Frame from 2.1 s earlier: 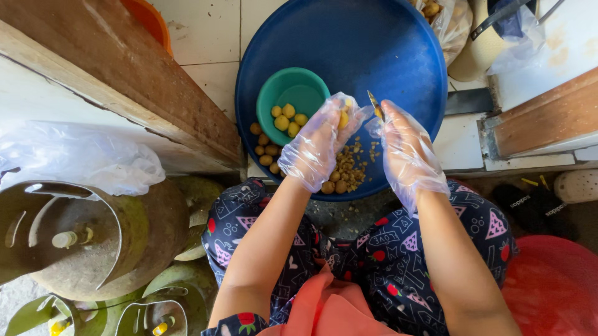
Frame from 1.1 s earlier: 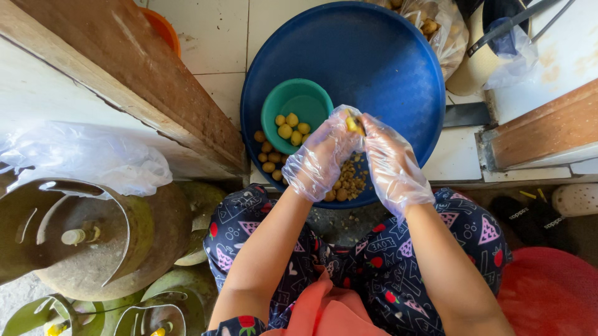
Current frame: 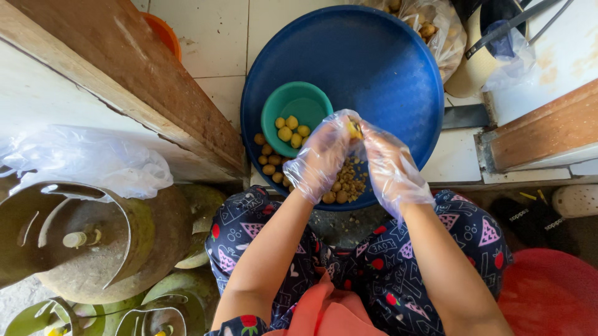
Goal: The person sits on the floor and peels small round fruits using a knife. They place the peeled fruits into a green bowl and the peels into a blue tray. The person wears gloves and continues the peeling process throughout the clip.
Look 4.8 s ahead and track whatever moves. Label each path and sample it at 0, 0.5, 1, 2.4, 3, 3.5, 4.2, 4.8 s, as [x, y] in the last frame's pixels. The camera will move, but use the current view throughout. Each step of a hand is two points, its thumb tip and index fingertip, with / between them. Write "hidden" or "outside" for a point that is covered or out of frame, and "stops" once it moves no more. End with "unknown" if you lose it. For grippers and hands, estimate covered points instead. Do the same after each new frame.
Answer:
right hand: [366, 131]/[357, 127] [363, 138]/[360, 128] [366, 140]/[361, 129] [363, 139]/[358, 123] [369, 134]/[359, 129] [373, 132]/[366, 123] [368, 134]/[361, 124] [368, 144]/[361, 125]

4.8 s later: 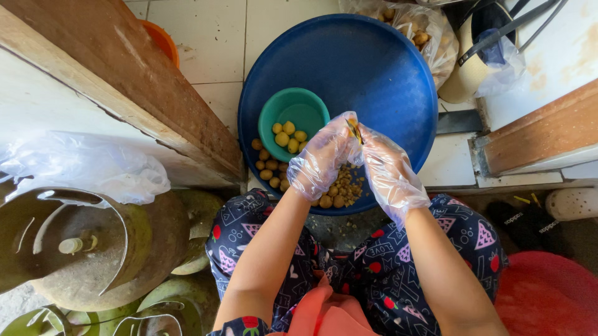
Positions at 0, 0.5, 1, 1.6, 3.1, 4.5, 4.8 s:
small round yellow potato: [352, 126] [350, 131] [354, 138] [355, 131] [353, 127] stops
left hand: [345, 131]/[353, 118] [340, 132]/[348, 125] [347, 135]/[352, 131] [355, 138]/[359, 122] [352, 136]/[353, 121] [349, 130]/[353, 117] [346, 132]/[349, 121]
right hand: [364, 146]/[358, 128] [355, 147]/[350, 132] [364, 134]/[354, 130] [364, 133]/[358, 127] [365, 139]/[358, 134] [360, 144]/[353, 129] [360, 149]/[356, 128]

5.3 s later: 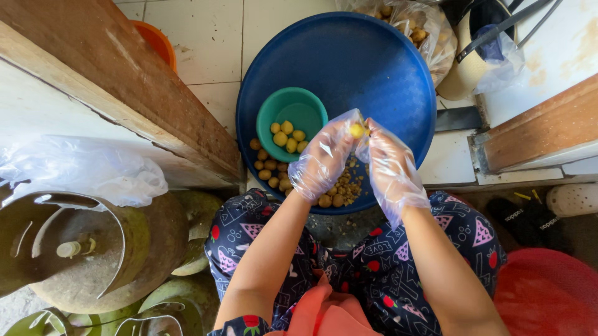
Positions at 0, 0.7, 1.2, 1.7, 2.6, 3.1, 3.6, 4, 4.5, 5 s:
small paring knife: [363, 122] [369, 120] [368, 139] [363, 156] [357, 144] [356, 147] [356, 153] [358, 144] [363, 155] [364, 158]
small round yellow potato: [356, 131] [352, 129] [322, 129] [297, 128] stops
left hand: [353, 135]/[355, 127] [346, 135]/[349, 124] [299, 124]/[287, 108] [299, 144]/[290, 133] [310, 150]/[310, 143] [316, 153]/[317, 145] [343, 163]/[343, 161] [361, 165]/[350, 147] [337, 161]/[330, 157] [319, 200]/[319, 197]
right hand: [371, 137]/[366, 123] [376, 139]/[372, 123] [379, 139]/[372, 136] [379, 163]/[376, 153] [369, 172]/[369, 143] [375, 181]/[370, 167] [359, 166]/[350, 171] [367, 168]/[363, 179] [366, 170]/[360, 176] [380, 171]/[379, 168]

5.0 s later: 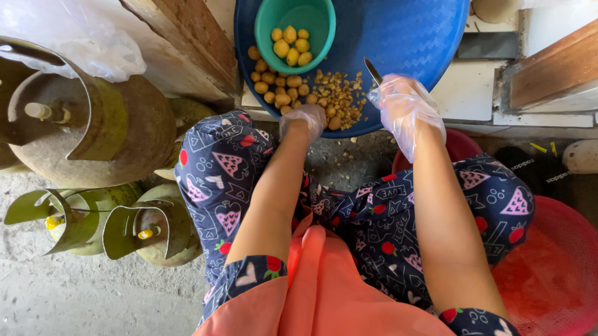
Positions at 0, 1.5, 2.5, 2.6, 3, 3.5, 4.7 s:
small paring knife: [374, 73] [365, 30] [355, 8] [353, 5] [348, 14] [363, 12] [359, 9]
small round brown-skinned potato: hidden [339, 37] [345, 28] [351, 36] [345, 12] [354, 16] [355, 22]
left hand: [315, 125]/[316, 122] [332, 19]/[345, 15] [329, 6]/[348, 24] [339, 9]/[353, 21] outside/[349, 0] outside [341, 1]/[357, 17]
right hand: [391, 90]/[390, 87] [383, 61]/[376, 44] [359, 46]/[356, 18] [372, 37]/[366, 15] [364, 50]/[356, 14] [377, 39]/[370, 14] [378, 27]/[371, 10]

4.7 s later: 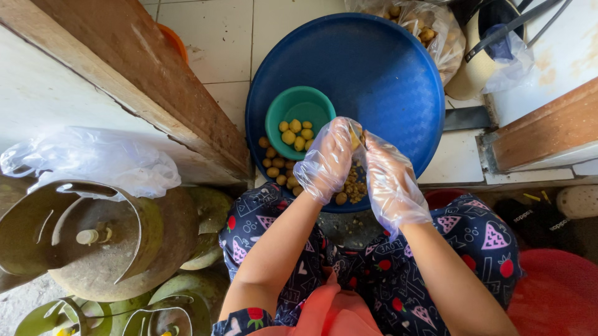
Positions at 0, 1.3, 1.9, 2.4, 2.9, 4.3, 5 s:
small paring knife: [358, 137] [355, 141] [346, 143] [354, 126] [351, 136] [366, 131] [356, 139]
left hand: [343, 128]/[355, 133] [345, 127]/[356, 127] [329, 121]/[351, 133] [347, 130]/[352, 132] [331, 118]/[351, 125] [347, 119]/[362, 125] [342, 121]/[354, 131]
right hand: [373, 149]/[366, 136] [366, 149]/[359, 140] [356, 156]/[351, 141] [365, 156]/[361, 141] [363, 152]/[356, 137] [373, 145]/[367, 132] [366, 150]/[356, 133]

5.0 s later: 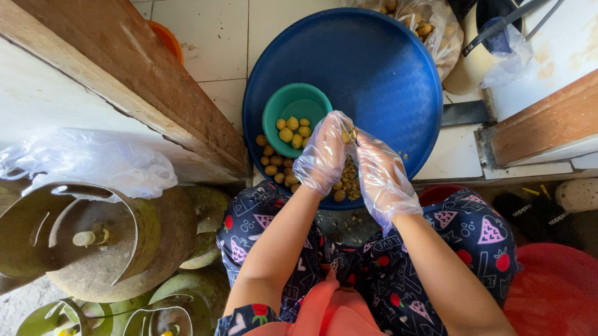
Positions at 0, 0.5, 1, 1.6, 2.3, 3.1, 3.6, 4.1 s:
small paring knife: [352, 135] [344, 133] [351, 131] [353, 127] [354, 121] [348, 136] [356, 118] [354, 131]
right hand: [361, 147]/[352, 130] [353, 151]/[349, 137] [361, 151]/[356, 129] [357, 148]/[351, 137] [370, 142]/[359, 127] [359, 147]/[347, 134] [372, 140]/[364, 125] [367, 146]/[362, 132]

